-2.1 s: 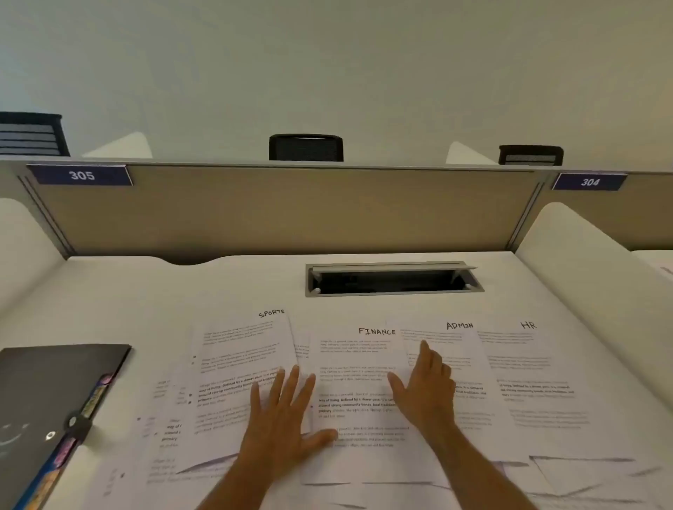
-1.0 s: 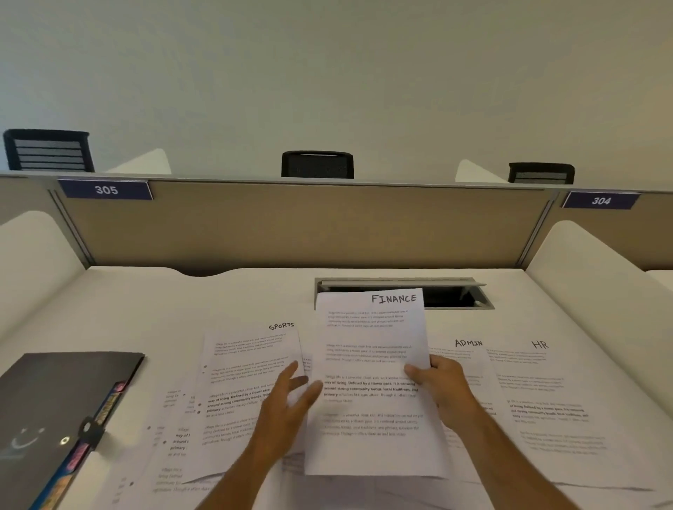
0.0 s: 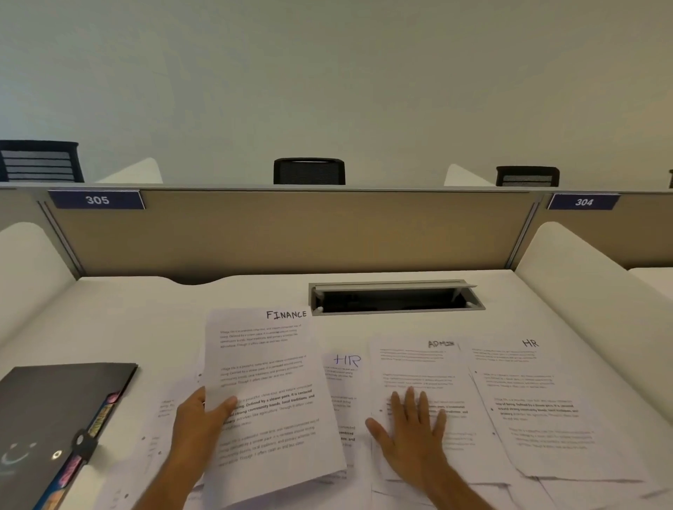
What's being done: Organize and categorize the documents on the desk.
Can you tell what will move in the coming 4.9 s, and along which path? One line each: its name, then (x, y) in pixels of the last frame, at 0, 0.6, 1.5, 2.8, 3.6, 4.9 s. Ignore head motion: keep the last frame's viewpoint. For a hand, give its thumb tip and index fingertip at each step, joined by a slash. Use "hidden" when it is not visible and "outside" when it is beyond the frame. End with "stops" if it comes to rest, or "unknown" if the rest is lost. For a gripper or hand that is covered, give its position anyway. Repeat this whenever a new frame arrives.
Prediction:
sheet labeled FINANCE in black: (269, 402) (281, 405) (304, 400) (321, 403) (326, 404) (335, 405)
sheet labeled ADMIN: (431, 405) (367, 412) (397, 417) stops
sheet labeled HR: (547, 405) (547, 405) (520, 398) (388, 332) stops
sheet labeled HR: hidden hidden (545, 380) (478, 398) (482, 386) (469, 377)
sheet labeled ADMIN: hidden hidden (574, 439) (574, 439) (549, 431) (575, 421)
left hand: (236, 398)/(228, 388) (249, 403)/(243, 392) (272, 398)/(266, 386) (289, 402)/(284, 391) (294, 402)/(288, 393) (305, 402)/(300, 394)
right hand: (372, 418)/(398, 390) (372, 415)/(390, 380) (448, 399)/(474, 379) (454, 395)/(473, 374) (522, 402)/(590, 407) (492, 379)/(499, 381)

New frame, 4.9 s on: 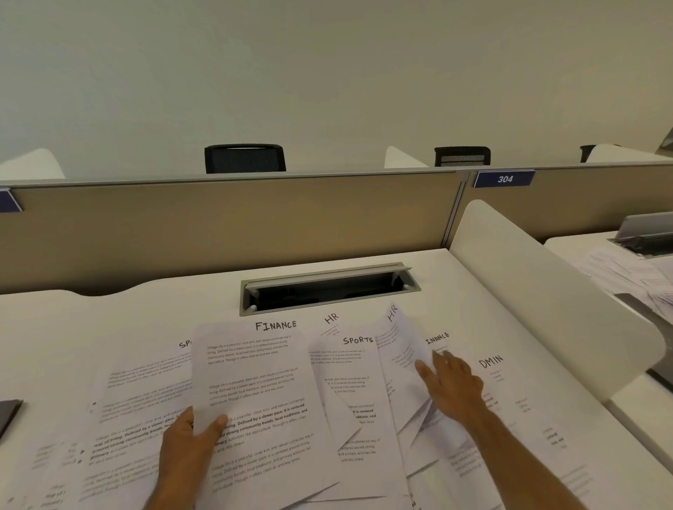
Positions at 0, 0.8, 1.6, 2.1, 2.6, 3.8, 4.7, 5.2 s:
sheet labeled FINANCE in black: (261, 413) (259, 412) (243, 401) hidden hidden hidden hidden hidden
sheet labeled FINANCE in black: (442, 405) (454, 383) (340, 307) (256, 402) (232, 404) (230, 411) (243, 397) (239, 381)
sheet labeled FINANCE in black: hidden hidden hidden hidden hidden (344, 382) (371, 392) (372, 381)
sheet labeled SPORTS: (363, 410) (363, 410) (363, 410) (363, 410) (352, 410) (425, 416) (458, 399) (458, 399)
sheet labeled HR: (400, 363) (401, 368) (401, 368) (401, 368) (395, 353) (393, 331) (416, 330) (416, 330)
left hand: (226, 415)/(220, 407) (223, 414)/(216, 406) (196, 400)/(204, 393) (169, 384)/(208, 390) (188, 415)/(188, 403) (185, 419)/(183, 407) (198, 406)/(197, 395) (197, 395)/(194, 385)
right hand: (422, 361)/(431, 361) (496, 374)/(489, 369) (381, 295)/(381, 286) (300, 365)/(300, 359) (358, 391)/(397, 367) (379, 379)/(379, 349) (345, 357)/(360, 325) (345, 357)/(354, 327)

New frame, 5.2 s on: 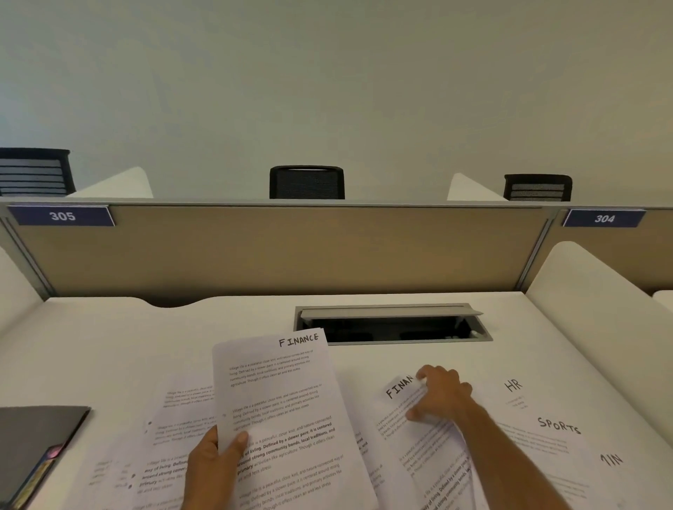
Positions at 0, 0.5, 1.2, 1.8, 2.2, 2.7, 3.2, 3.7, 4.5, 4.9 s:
sheet labeled FINANCE in black: (289, 426) (284, 423) (303, 417) (283, 445) (243, 454) (239, 458) (235, 462) (235, 464) (200, 468) (212, 467)
sheet labeled FINANCE in black: (433, 447) (418, 423) (394, 389) hidden hidden hidden hidden hidden hidden hidden
sheet labeled FINANCE in black: hidden hidden hidden hidden hidden hidden hidden hidden (350, 501) (375, 492)
sheet labeled ADMIN: (379, 463) (379, 463) (379, 463) (379, 463) (375, 454) (418, 431) (445, 415) (448, 423) stops
left hand: (246, 436)/(244, 424) (242, 436)/(241, 427) (257, 420)/(260, 408) (232, 437)/(227, 423) (190, 449)/(185, 440) (187, 454)/(182, 443) (185, 458)/(179, 448) (183, 457)/(178, 449) (144, 466)/(140, 458) (156, 463)/(152, 453)
right hand: (403, 413)/(414, 376) (426, 368)/(429, 362) (402, 303)/(399, 291) (351, 384)/(346, 386) (410, 491)/(438, 433) (460, 477)/(457, 423) (434, 463)/(431, 421) outside/(380, 466) outside/(354, 487) (374, 483)/(398, 443)

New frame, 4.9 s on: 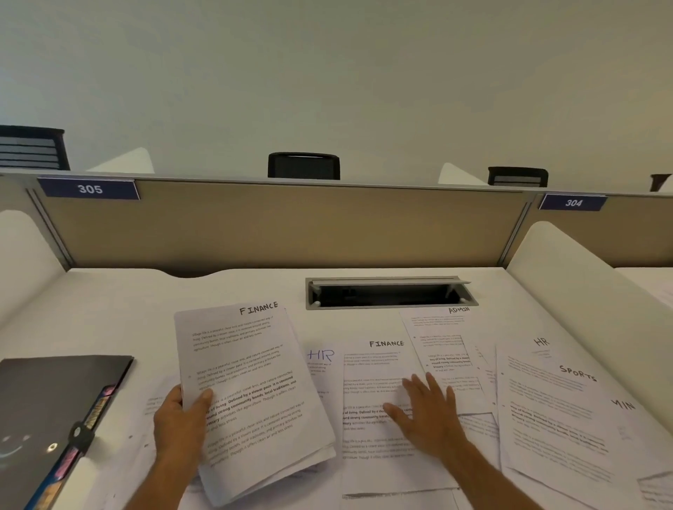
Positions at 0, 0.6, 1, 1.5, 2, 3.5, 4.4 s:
sheet labeled FINANCE in black: (252, 396) (262, 391) (261, 391) (276, 391) hidden hidden hidden
sheet labeled FINANCE in black: (387, 415) (375, 422) (382, 416) (408, 329) (333, 390) (391, 368) (400, 362)
sheet labeled SPORTS: (221, 391) (221, 391) (221, 391) (221, 391) (221, 391) (303, 392) (323, 359)
left hand: (207, 392)/(202, 385) (219, 386)/(215, 379) (218, 386)/(212, 379) (233, 384)/(228, 376) (292, 385)/(289, 374) (291, 445)/(242, 380) (335, 434)/(339, 401)
right hand: (387, 406)/(403, 380) (368, 400)/(397, 380) (398, 377)/(404, 385) (448, 308)/(448, 308) (363, 359)/(359, 355) (422, 355)/(424, 344) (432, 355)/(434, 342)

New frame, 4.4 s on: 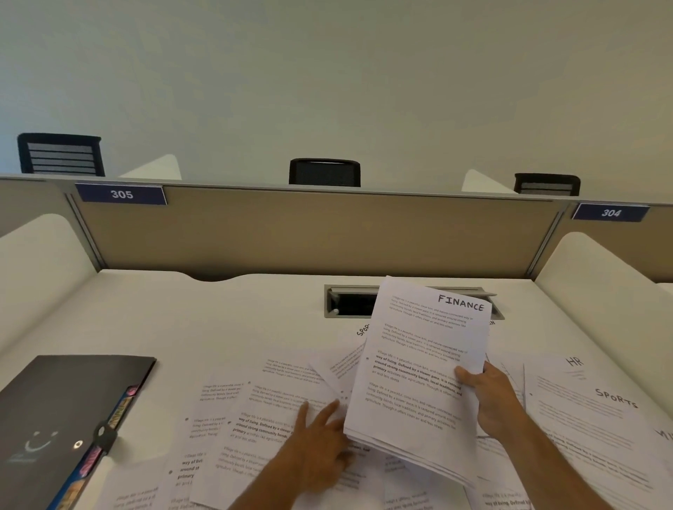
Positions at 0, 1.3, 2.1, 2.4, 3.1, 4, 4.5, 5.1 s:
sheet labeled FINANCE in black: (421, 376) (429, 385) (419, 383) (408, 383) (406, 384) stops
sheet labeled SPORTS: (200, 442) (200, 442) (284, 399) (292, 385) (263, 386) (242, 360) (290, 363) (288, 364)
sheet labeled HR: hidden hidden hidden hidden hidden hidden (232, 407) (210, 404)
left hand: (352, 449)/(357, 414) (356, 408)/(341, 363) (318, 428)/(276, 398) (302, 405)/(279, 372) (262, 436)/(221, 390) (215, 392)/(206, 388) (288, 396)/(289, 410) (249, 413)/(210, 378)
right hand: (456, 372)/(457, 357) (465, 375)/(466, 361) (452, 376)/(453, 362) (441, 374)/(441, 359) (438, 377)/(439, 361) (443, 379)/(444, 365) stops

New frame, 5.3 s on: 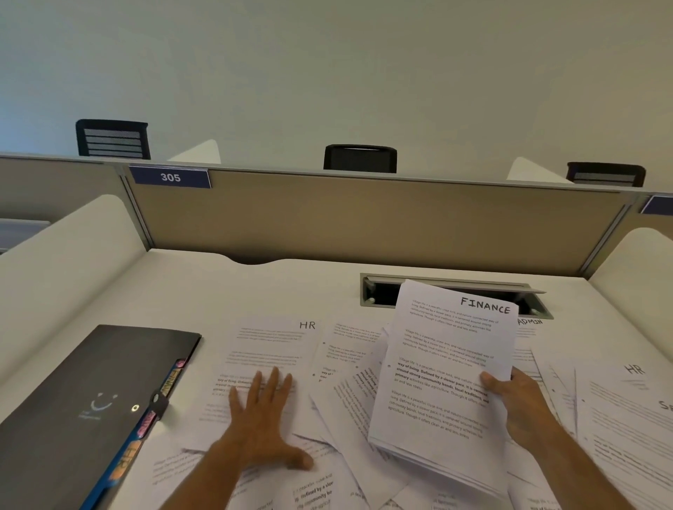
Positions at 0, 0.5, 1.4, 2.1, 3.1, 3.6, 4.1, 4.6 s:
sheet labeled FINANCE in black: (445, 384) (449, 387) (445, 386) (441, 387) (463, 348) hidden hidden hidden
sheet labeled FINANCE in blue: (310, 478) (317, 457) (319, 444) (323, 416) (370, 343) (393, 372) (404, 348) (399, 356)
left hand: (314, 461)/(282, 372) (341, 436)/(318, 381) (321, 398)/(308, 364) (321, 333)/(318, 339) (387, 241)/(386, 249) (384, 259)/(380, 263) (378, 300)/(346, 276) (369, 328)/(355, 316)
right hand: (483, 376)/(484, 362) (485, 380)/(487, 366) (482, 379)/(481, 365) (475, 374)/(473, 360) (470, 332)/(467, 325) (449, 323)/(423, 329) (447, 338)/(442, 327) (438, 352)/(444, 333)

